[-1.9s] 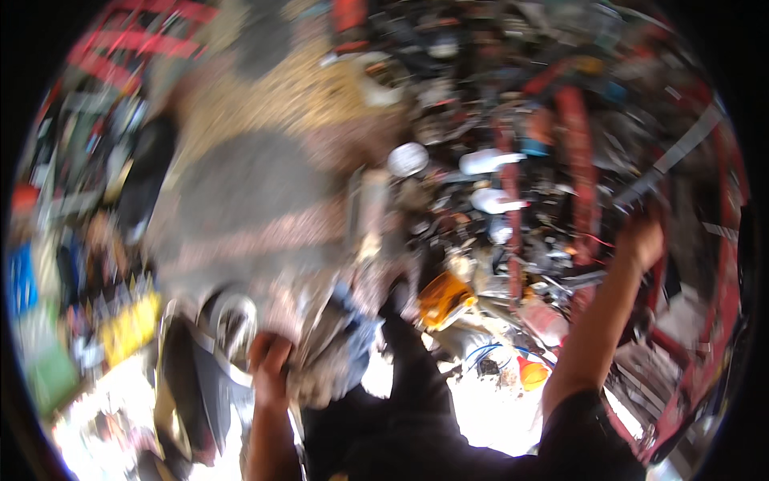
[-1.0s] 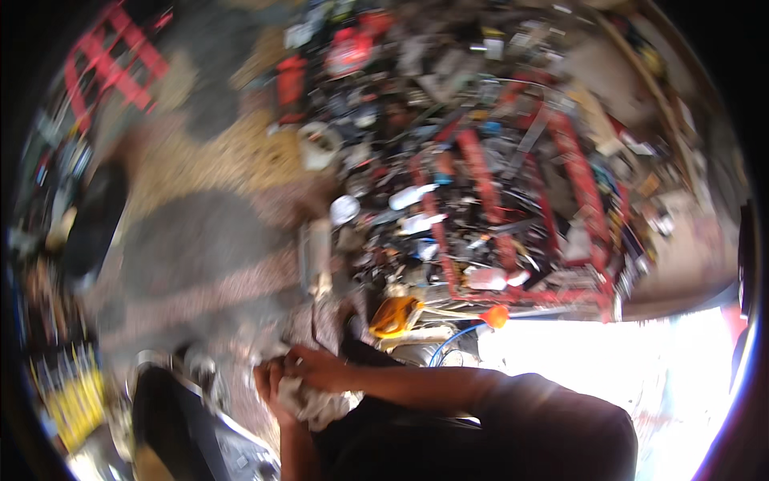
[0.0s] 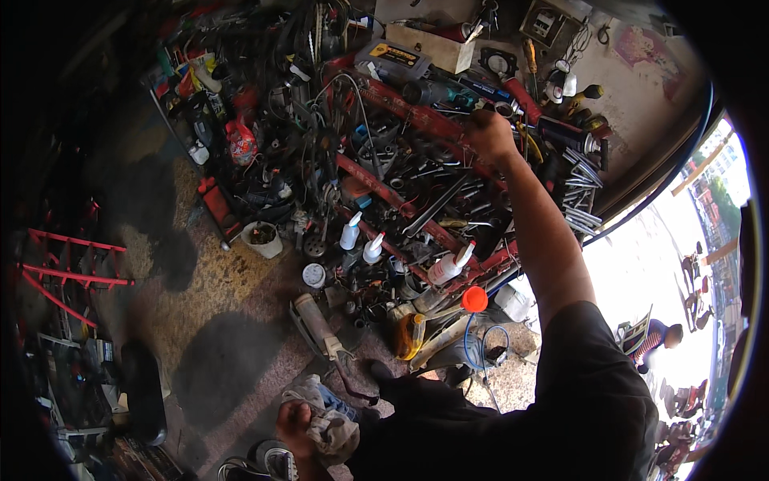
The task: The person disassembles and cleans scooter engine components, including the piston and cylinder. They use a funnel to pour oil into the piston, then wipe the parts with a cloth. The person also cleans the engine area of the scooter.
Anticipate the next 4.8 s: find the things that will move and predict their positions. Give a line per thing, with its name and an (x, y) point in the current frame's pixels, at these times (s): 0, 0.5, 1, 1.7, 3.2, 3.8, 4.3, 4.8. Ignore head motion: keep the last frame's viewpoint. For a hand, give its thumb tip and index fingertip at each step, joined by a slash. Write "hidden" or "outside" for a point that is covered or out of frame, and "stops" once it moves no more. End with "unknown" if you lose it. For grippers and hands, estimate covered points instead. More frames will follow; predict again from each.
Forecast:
blue and white cloth rag: (327, 421) (329, 418) (337, 428) (283, 477) outside outside outside outside
left hand: (303, 407)/(302, 405) (307, 405)/(306, 405) (299, 411)/(301, 409) (270, 476)/(267, 470) outside outside outside outside
right hand: (468, 121)/(468, 121) (493, 126)/(492, 125) (434, 179)/(427, 175) outside/(288, 480) outside outside outside outside

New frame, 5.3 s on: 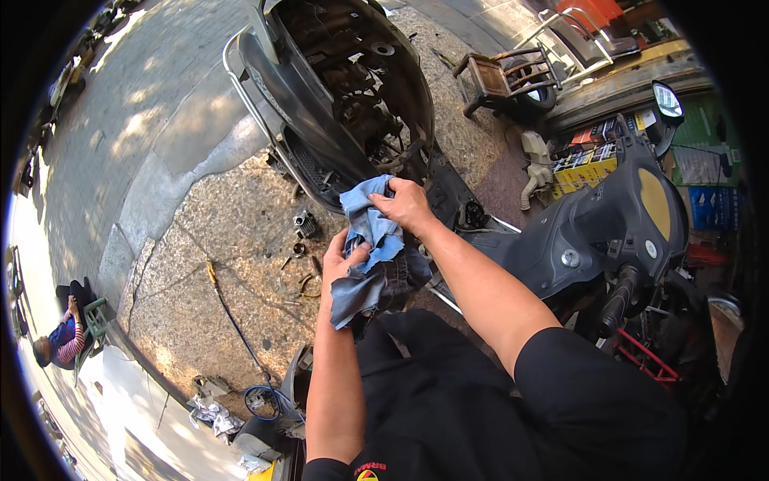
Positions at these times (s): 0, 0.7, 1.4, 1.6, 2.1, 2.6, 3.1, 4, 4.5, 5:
blue and white cloth rag: (374, 250) (414, 186) (390, 173) (389, 173) (393, 176) (404, 175) (409, 213) (399, 191) (400, 212) (409, 208)
left hand: (368, 243)/(360, 225) (414, 183)/(403, 182) (396, 166)/(384, 173) (397, 165)/(385, 175) (401, 165)/(388, 173) (404, 168)/(399, 174) (407, 233)/(403, 228) (398, 215)/(385, 205) (397, 218)/(384, 207) (398, 224)/(389, 216)
right hand: (370, 198)/(379, 191) (412, 154)/(421, 153) (374, 164)/(377, 165) (371, 167)/(376, 167) (380, 166)/(382, 169) (398, 165)/(403, 169) (436, 202)/(436, 204) (359, 178)/(364, 172) (393, 195)/(398, 188) (415, 177)/(415, 177)

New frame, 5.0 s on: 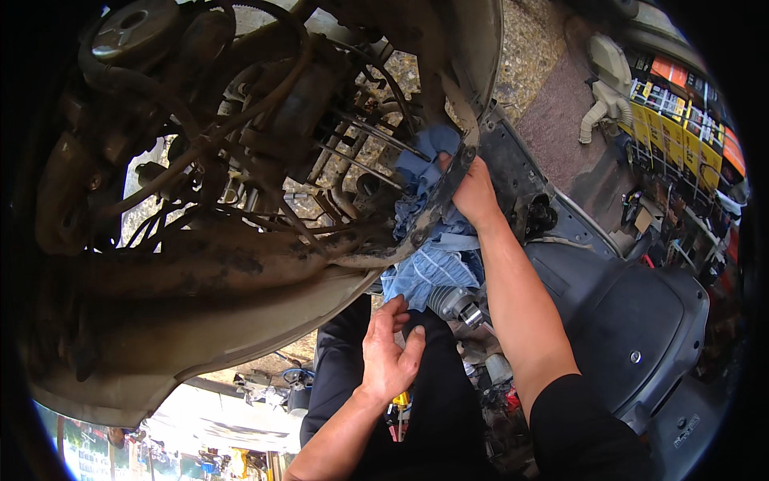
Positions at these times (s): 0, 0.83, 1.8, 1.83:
blue and white cloth rag: (430, 234) (429, 250) (437, 227) (438, 227)
left hand: (418, 329)/(400, 299) (387, 122)/(370, 110) (351, 126)/(337, 110) (349, 126)/(336, 110)
right hand: (436, 161)/(435, 153) (441, 190)/(438, 176) (407, 249)/(414, 234) (407, 249)/(414, 234)

